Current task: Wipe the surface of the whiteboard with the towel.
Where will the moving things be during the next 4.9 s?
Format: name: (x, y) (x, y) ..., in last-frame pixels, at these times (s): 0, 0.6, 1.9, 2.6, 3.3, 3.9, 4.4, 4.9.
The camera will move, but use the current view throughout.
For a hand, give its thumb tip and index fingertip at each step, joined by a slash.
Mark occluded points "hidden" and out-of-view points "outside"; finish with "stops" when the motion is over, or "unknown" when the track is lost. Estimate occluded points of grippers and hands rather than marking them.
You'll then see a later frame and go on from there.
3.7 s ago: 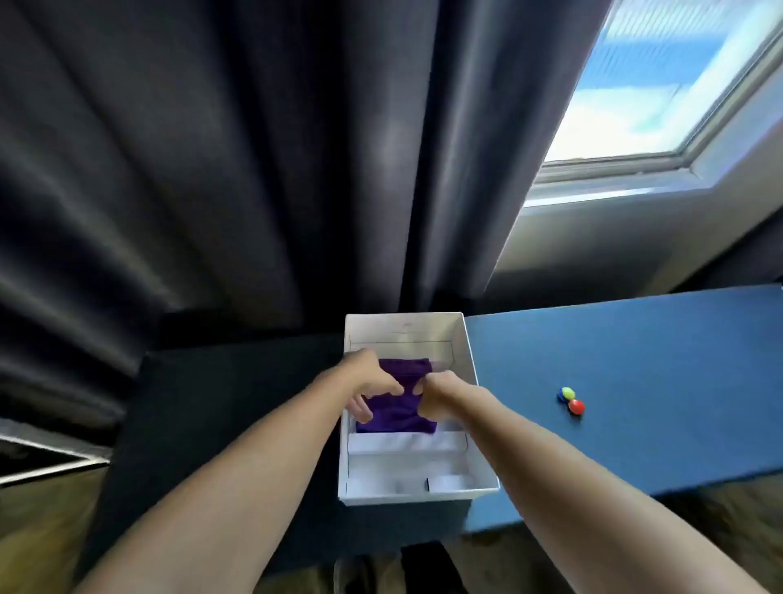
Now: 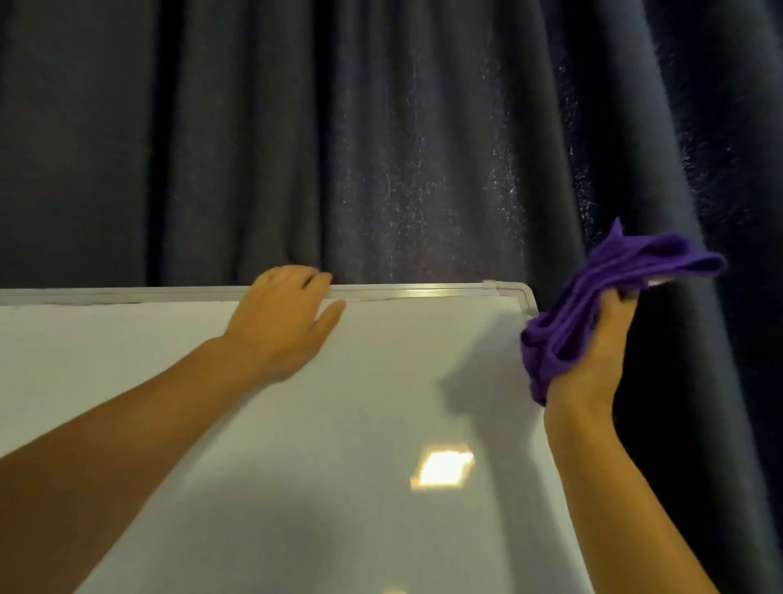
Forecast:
purple towel: (599, 294) (270, 333) (253, 366) (386, 328) (300, 372) (352, 383) outside (519, 381)
left hand: (342, 301)/(327, 286) (208, 291)/(183, 315) (222, 292)/(193, 317) (223, 291)/(198, 321) (218, 292)/(196, 317) (325, 283)/(290, 299) (454, 285)/(407, 290) (453, 284)/(413, 301)
right hand: (579, 290)/(594, 261) (186, 334)/(207, 283) (202, 373)/(211, 318) (338, 316)/(363, 270) (261, 366)/(267, 316) (328, 394)/(317, 346) outside (477, 363)/(492, 324)

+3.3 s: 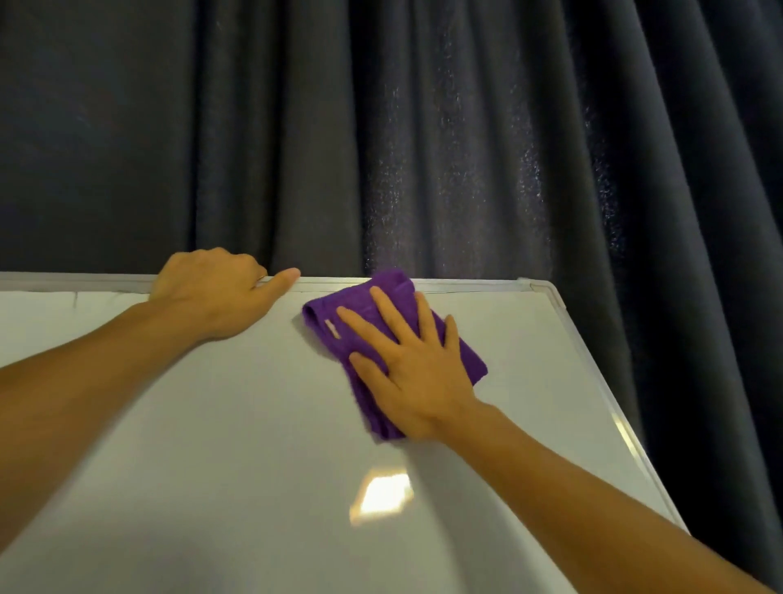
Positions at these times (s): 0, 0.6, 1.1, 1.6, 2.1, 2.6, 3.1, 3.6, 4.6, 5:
purple towel: (391, 352) (442, 361) outside (570, 356) outside outside outside outside hidden outside
left hand: (296, 271)/(250, 300) (390, 267)/(342, 284) (501, 273)/(448, 278) (503, 272)/(457, 288) (682, 512)/(679, 497) outside outside outside outside outside
right hand: (359, 346)/(356, 297) (425, 371)/(407, 326) outside/(564, 555) (537, 341)/(542, 308) outside outside outside outside unknown

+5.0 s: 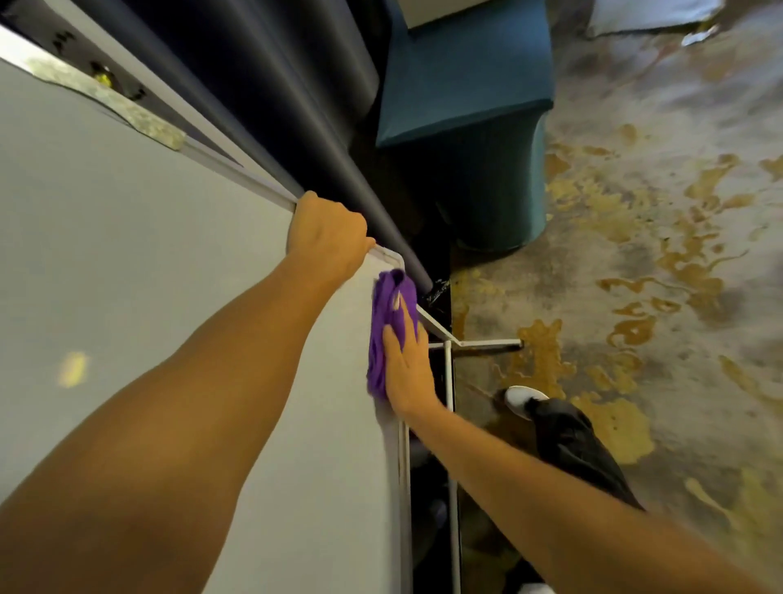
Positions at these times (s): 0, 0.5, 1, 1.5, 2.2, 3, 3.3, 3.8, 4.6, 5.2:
purple towel: (391, 331) (395, 283) (412, 417) (419, 543) outside outside outside outside outside outside
left hand: (363, 237)/(337, 242) (365, 240)/(341, 247) (388, 298)/(393, 298) outside/(464, 589) outside outside outside outside outside outside
right hand: (384, 327)/(401, 313) (390, 282)/(408, 266) (395, 395)/(398, 360) (428, 534)/(366, 553) (407, 565)/(435, 588) outside outside outside outside outside

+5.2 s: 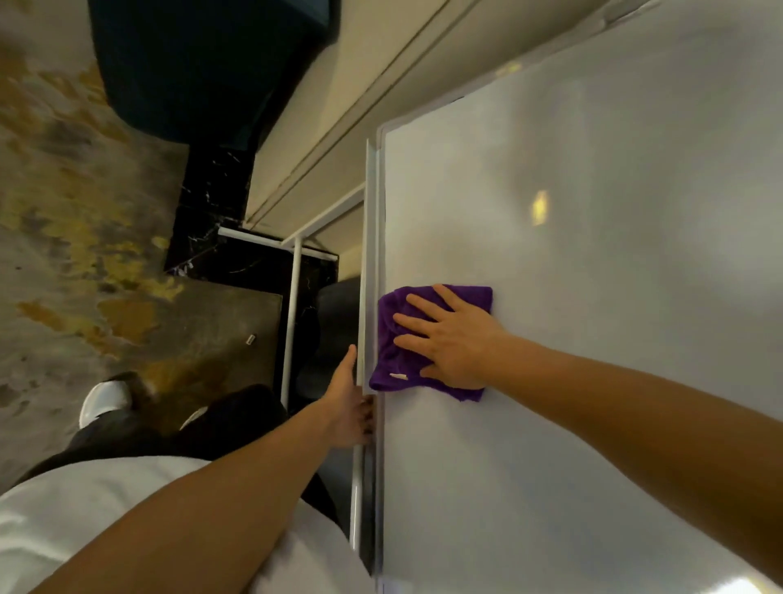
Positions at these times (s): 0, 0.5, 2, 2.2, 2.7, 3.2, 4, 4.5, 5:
purple towel: (431, 339) (414, 234) outside outside outside outside outside outside hidden
left hand: (361, 349)/(397, 398) (389, 240)/(411, 275) outside/(611, 40) outside outside outside outside outside outside
right hand: (411, 366)/(389, 331) (399, 250)/(379, 235) outside outside outside outside outside outside unknown

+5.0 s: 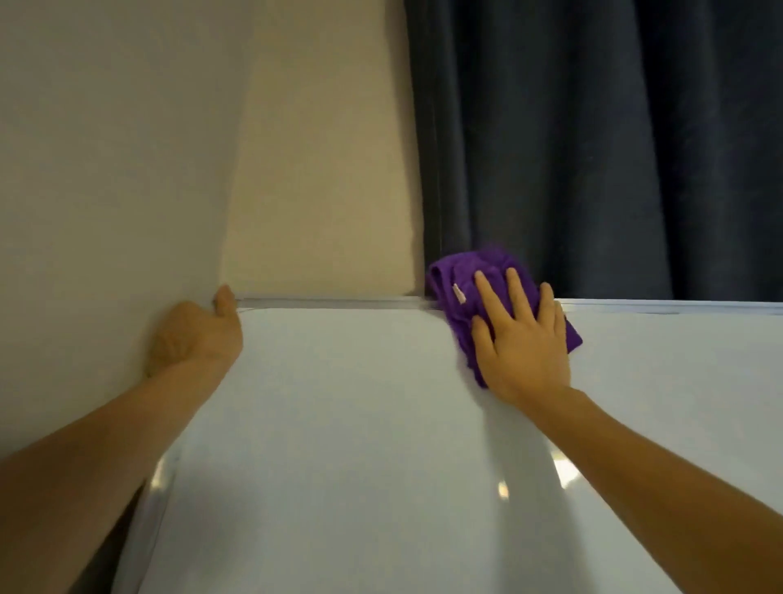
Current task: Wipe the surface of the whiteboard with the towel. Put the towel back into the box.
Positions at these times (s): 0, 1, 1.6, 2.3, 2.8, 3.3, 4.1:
purple towel: (499, 312) (740, 355) outside outside outside outside hidden
left hand: (223, 286)/(195, 321) (656, 290)/(594, 308) outside/(782, 317) outside outside outside outside
right hand: (474, 314)/(484, 273) (726, 381)/(706, 332) outside outside outside outside unknown

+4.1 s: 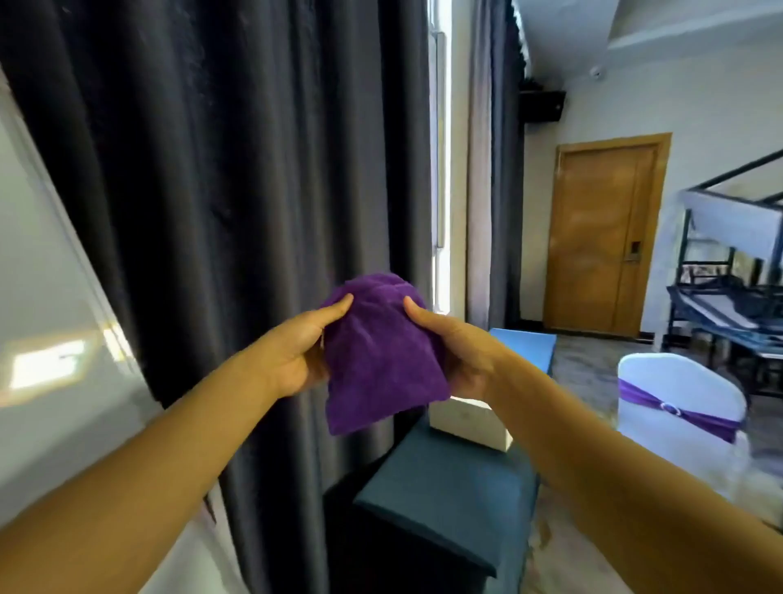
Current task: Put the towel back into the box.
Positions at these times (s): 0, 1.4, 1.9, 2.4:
purple towel: (380, 353) (582, 379) (525, 381) (479, 413)
left hand: (361, 303)/(372, 313) (573, 369)/(569, 371) (517, 377)/(512, 379) (470, 414)/(465, 414)
right hand: (402, 314)/(385, 335) (589, 365)/(578, 375) (519, 365)/(519, 376) (477, 400)/(475, 403)

